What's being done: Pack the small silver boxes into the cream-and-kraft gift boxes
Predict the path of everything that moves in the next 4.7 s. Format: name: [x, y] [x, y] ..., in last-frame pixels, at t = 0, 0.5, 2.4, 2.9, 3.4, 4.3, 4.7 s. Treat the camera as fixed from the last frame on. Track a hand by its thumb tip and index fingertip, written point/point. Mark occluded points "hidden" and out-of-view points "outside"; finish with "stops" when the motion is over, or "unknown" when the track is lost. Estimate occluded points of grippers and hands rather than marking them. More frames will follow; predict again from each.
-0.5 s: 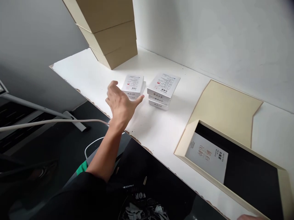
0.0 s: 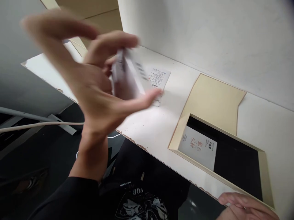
small silver box: [130, 76] [205, 142] [200, 148] [200, 148] [203, 150] [208, 153] [204, 152]
small silver box: hidden [138, 86] [236, 161] [231, 166] hidden hidden hidden
small silver box: hidden hidden [130, 118] [173, 138] [271, 184] [234, 161] [234, 168]
left hand: [154, 84]/[123, 46] [193, 160]/[215, 135] [134, 128]/[129, 105] unknown

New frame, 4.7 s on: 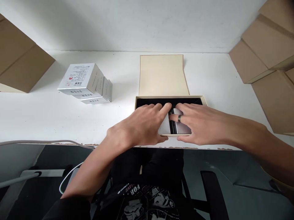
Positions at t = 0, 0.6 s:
left hand: [165, 136]/[168, 113] [165, 138]/[171, 124]
right hand: [177, 137]/[173, 123] [180, 138]/[185, 132]

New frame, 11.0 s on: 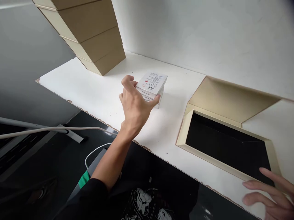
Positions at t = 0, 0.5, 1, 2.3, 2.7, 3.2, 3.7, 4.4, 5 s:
small silver box: [152, 84] [222, 149] [196, 137] hidden hidden hidden hidden hidden hidden
small silver box: [149, 95] [149, 95] [159, 87] [197, 136] stops
small silver box: [149, 101] [149, 101] [149, 101] [149, 101] [157, 83] [218, 146] [231, 159] stops
small silver box: hidden [155, 94] [155, 94] [155, 94] [155, 94] [155, 94] [155, 94] [153, 90] [196, 120]
left hand: [155, 98]/[138, 79] [232, 165]/[234, 159] [172, 101]/[166, 87] [188, 114]/[185, 100] [168, 97]/[149, 78] [216, 166]/[227, 136] [230, 172]/[238, 134] [155, 98]/[145, 83] unknown

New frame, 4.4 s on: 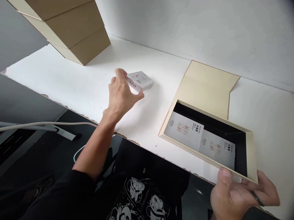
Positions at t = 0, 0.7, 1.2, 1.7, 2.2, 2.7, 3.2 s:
cream-and-kraft gift box: [209, 131] [210, 128] [212, 121] [214, 119] stops
small silver box: [184, 130] [184, 130] [184, 130] [192, 134] [193, 133] [192, 134] [194, 138]
small silver box: [140, 81] [182, 112] [260, 167] [224, 145] [223, 145] [220, 144] [226, 151]
right hand: [217, 166]/[266, 168] [212, 166]/[258, 167] [243, 193]/[279, 180] [213, 163]/[212, 137] [204, 157]/[205, 136] [205, 157]/[213, 152] [216, 175]/[210, 147]

